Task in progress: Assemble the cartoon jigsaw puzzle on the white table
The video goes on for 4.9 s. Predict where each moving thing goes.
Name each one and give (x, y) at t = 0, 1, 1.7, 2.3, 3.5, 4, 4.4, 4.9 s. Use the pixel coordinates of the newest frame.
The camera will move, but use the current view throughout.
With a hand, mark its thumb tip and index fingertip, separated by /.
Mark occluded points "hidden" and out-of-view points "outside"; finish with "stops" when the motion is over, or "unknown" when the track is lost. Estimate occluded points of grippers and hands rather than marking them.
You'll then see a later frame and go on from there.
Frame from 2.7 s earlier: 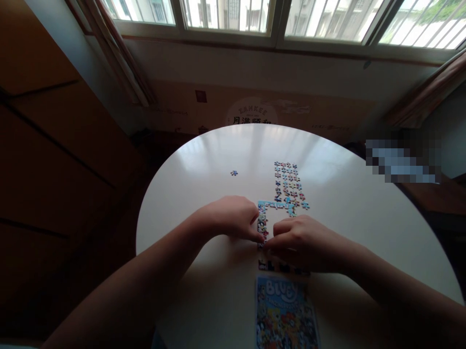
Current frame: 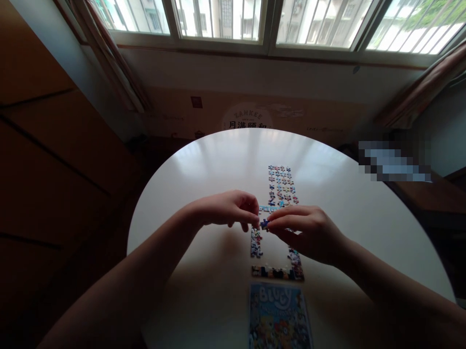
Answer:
dark blue edge puzzle piece: (264, 224) (254, 265) (256, 268) (256, 267) stops
left hand: (260, 225)/(254, 222) (254, 254)/(242, 250) (260, 260)/(242, 254) (257, 262)/(245, 252) (262, 271)/(243, 251) (263, 263)/(242, 252) (254, 227)/(255, 209) (251, 214)/(253, 216)
right hand: (273, 233)/(268, 234) (261, 267)/(259, 272) (263, 265)/(263, 271) (265, 273)/(268, 274) (275, 277)/(265, 283) (302, 239)/(297, 241) (307, 230)/(296, 230) (294, 218)/(284, 219)

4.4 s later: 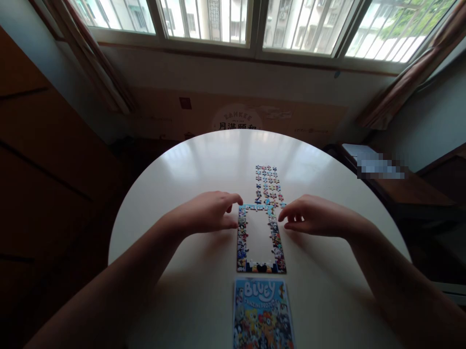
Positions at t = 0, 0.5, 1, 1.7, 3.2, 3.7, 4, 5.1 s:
left hand: (239, 226)/(241, 209) (236, 214)/(240, 215) (237, 210)/(240, 216) (228, 186)/(224, 191) (216, 173)/(209, 182) stops
right hand: (290, 226)/(280, 228) (278, 215)/(269, 218) (279, 215)/(270, 218) (295, 178)/(290, 178) (292, 176)/(288, 178) stops

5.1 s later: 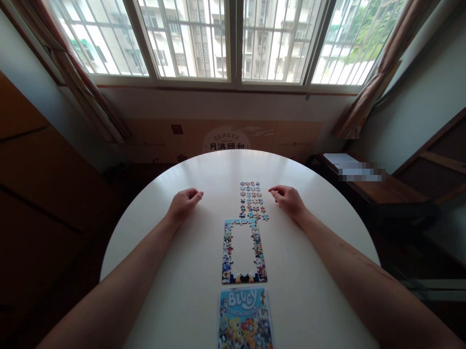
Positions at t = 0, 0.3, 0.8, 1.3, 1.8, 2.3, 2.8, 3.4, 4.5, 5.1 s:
light blue puzzle piece: (243, 188) (243, 188) (243, 188) (243, 188) (243, 188) (243, 188) (243, 188) (240, 191) (226, 206) (227, 207)
left hand: (203, 193)/(199, 202) (202, 192)/(198, 201) (200, 193)/(197, 201) (200, 194)/(199, 201) (203, 195)/(202, 199) (202, 193)/(201, 201) (204, 196)/(200, 204) (205, 197)/(201, 204) (222, 204)/(224, 206) (222, 206)/(225, 207)
right hand: (272, 192)/(269, 192) (272, 192)/(269, 192) (273, 191)/(270, 192) (273, 192)/(270, 193) (269, 184)/(270, 186) (266, 183)/(265, 183) (259, 181)/(255, 180) (240, 190)/(238, 192) (232, 206)/(229, 208) (231, 208)/(227, 206)

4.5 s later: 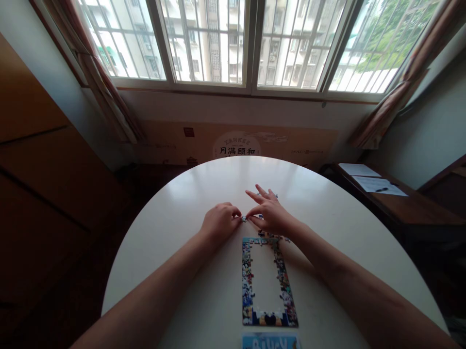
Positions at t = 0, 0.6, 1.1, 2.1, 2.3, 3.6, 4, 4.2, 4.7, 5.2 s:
light blue puzzle piece: (243, 219) (244, 220) (244, 220) (272, 232) (269, 235) (270, 247) stops
left hand: (239, 217)/(241, 218) (240, 219)/(242, 220) (242, 219)/(242, 219) (261, 229)/(263, 226) (263, 233)/(265, 226) (260, 242)/(269, 246) stops
right hand: (251, 219)/(246, 221) (248, 221)/(244, 218) (247, 223)/(248, 219) (276, 235)/(270, 230) (275, 243)/(270, 238) (275, 250)/(272, 253) (274, 250)/(271, 253) (275, 251)/(271, 252) (277, 250)/(270, 252) (284, 245)/(276, 246)

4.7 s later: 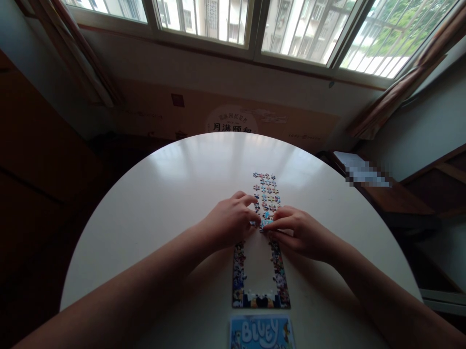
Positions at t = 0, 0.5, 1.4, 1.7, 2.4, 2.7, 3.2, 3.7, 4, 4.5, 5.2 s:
left hand: (255, 225)/(261, 228) (255, 224)/(261, 228) (251, 227)/(268, 234) (255, 229)/(266, 238) (254, 229)/(269, 240) (260, 232)/(269, 239) (258, 233)/(265, 239) (232, 201)/(241, 206) (231, 208)/(237, 212) (230, 212)/(233, 216) (233, 195)/(230, 199)
right hand: (271, 232)/(262, 234) (278, 227)/(269, 228) (272, 234)/(264, 235) (278, 228)/(271, 229) (278, 233)/(273, 237) (279, 233)/(273, 236) (278, 233)/(274, 236) (278, 233)/(274, 237) (280, 229)/(273, 231) (292, 201)/(289, 202) (312, 179)/(306, 200)

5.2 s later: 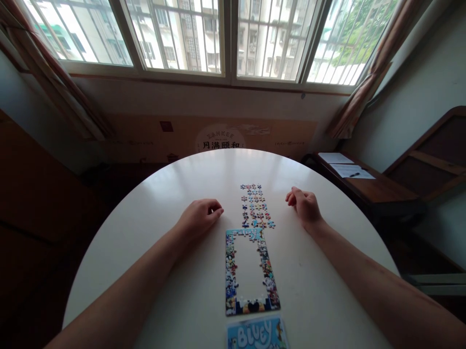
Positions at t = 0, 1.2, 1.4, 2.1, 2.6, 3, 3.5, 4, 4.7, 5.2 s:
blue and white puzzle piece: (255, 193) (255, 193) (255, 193) (255, 193) (255, 193) (255, 193) (255, 192) (255, 190) (245, 182) (236, 239)
left hand: (223, 211)/(222, 215) (222, 215)/(222, 217) (222, 214)/(223, 216) (220, 214)/(225, 213) (220, 215)/(224, 215) (221, 214)/(224, 215) (221, 215)/(224, 216) (221, 215)/(224, 216) (220, 215)/(225, 216) (230, 232)/(224, 232)
right hand: (292, 186)/(290, 205) (267, 183)/(262, 182) (270, 188)/(258, 188) (264, 177)/(262, 176) (258, 191)/(256, 190) (257, 193)/(256, 192) (256, 196)/(257, 193) (256, 196)/(257, 194) (244, 186)/(246, 183) (244, 243)/(234, 238)

